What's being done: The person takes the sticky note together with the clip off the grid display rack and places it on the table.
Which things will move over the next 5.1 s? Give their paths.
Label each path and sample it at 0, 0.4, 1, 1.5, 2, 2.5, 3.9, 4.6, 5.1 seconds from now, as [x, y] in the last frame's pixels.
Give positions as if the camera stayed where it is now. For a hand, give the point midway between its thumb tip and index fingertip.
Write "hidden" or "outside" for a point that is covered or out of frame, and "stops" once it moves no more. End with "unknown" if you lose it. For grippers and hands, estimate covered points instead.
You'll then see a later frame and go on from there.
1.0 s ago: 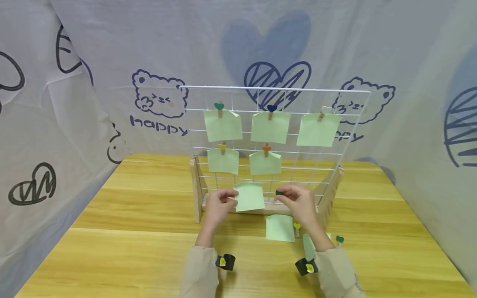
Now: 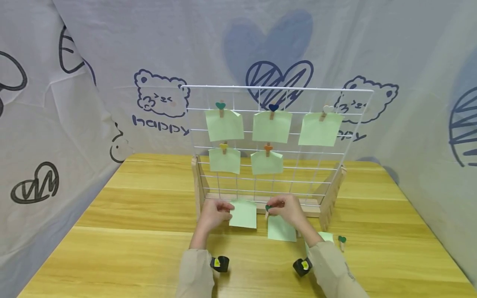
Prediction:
light green sticky note: [244, 214] [245, 218] [249, 223] stops
green heart clip: [268, 211] [266, 218] [264, 225] stops
left hand: [231, 209] [232, 213] [236, 218] [237, 219] [236, 219] [237, 212] [249, 186] [253, 174] [253, 164]
right hand: [265, 205] [264, 210] [261, 218] [261, 220] [262, 219] [262, 211] [264, 178] [265, 160] [265, 148]

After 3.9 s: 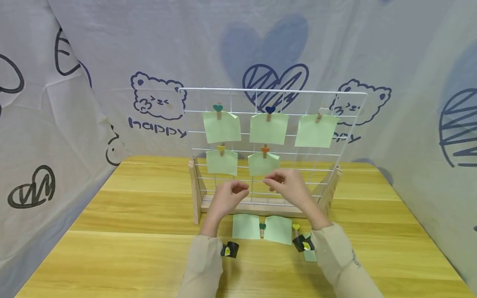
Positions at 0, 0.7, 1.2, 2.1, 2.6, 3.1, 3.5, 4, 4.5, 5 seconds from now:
left hand: [247, 187] [250, 175] [250, 166] stops
right hand: [261, 179] [262, 161] [262, 149] stops

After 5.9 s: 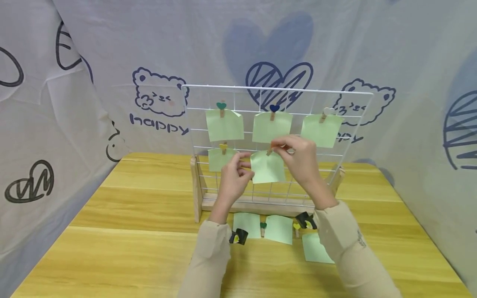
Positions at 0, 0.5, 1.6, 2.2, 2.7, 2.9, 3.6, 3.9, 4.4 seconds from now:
light green sticky note: [268, 167] [267, 168] [253, 177] [242, 183] [236, 192] [233, 197] [221, 205] [216, 209] [214, 215]
orange heart clip: [271, 150] [272, 152] [270, 161] [261, 171] [255, 182] [253, 185] [242, 198] [238, 202] [232, 211]
left hand: [251, 163] [249, 163] [237, 174] [227, 180] [222, 187] [219, 191] [209, 198] [205, 203] [204, 208]
right hand: [269, 145] [270, 147] [267, 155] [259, 165] [252, 176] [250, 180] [240, 193] [237, 195] [230, 203]

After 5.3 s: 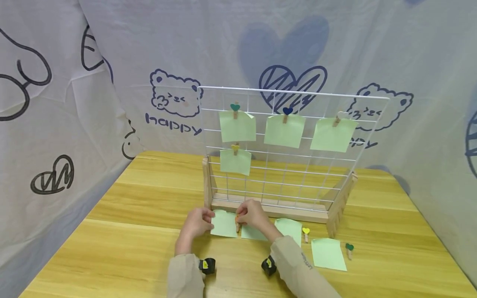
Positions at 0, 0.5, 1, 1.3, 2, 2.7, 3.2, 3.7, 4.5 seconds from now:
left hand: [214, 218] [211, 220] [210, 216] [213, 210] [219, 194] [222, 179] [223, 166] [222, 158] [225, 156]
right hand: [235, 214] [236, 216] [237, 215] [237, 216] [236, 198] [234, 175] [232, 157] [229, 147] [231, 147]

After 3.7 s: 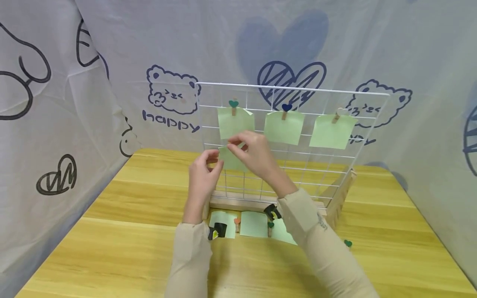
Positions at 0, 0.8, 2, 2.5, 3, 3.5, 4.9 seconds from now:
light green sticky note: [233, 160] [234, 159] [234, 161] [233, 162] [232, 162] [231, 162] [230, 174]
yellow heart clip: [234, 146] [234, 147] [235, 145] [234, 146] [234, 148] [234, 147] [237, 157]
left hand: [221, 155] [223, 154] [224, 162] [224, 162] [225, 161] [223, 161] [217, 172]
right hand: [227, 144] [230, 144] [232, 143] [231, 143] [231, 143] [236, 145] [239, 155]

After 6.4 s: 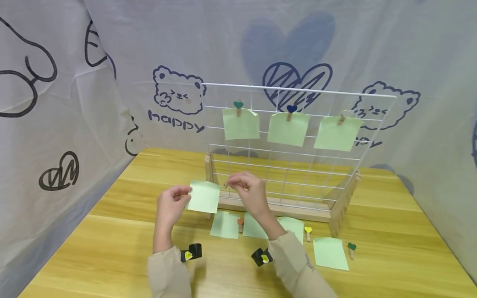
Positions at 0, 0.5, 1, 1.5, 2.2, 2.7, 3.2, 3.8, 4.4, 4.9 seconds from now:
light green sticky note: [203, 197] [197, 205] [192, 209] [189, 216] [187, 221] stops
yellow heart clip: [227, 184] [218, 195] [211, 213] [206, 222] [206, 228] [206, 229] [207, 229] [207, 228] [207, 228] hidden
left hand: [192, 191] [187, 196] [183, 201] [179, 208] [177, 215] [178, 215] [179, 204] [190, 186] [201, 175] [210, 167]
right hand: [227, 181] [219, 190] [212, 205] [206, 212] [207, 220] [207, 221] [207, 218] [213, 204] [218, 184] [222, 173]

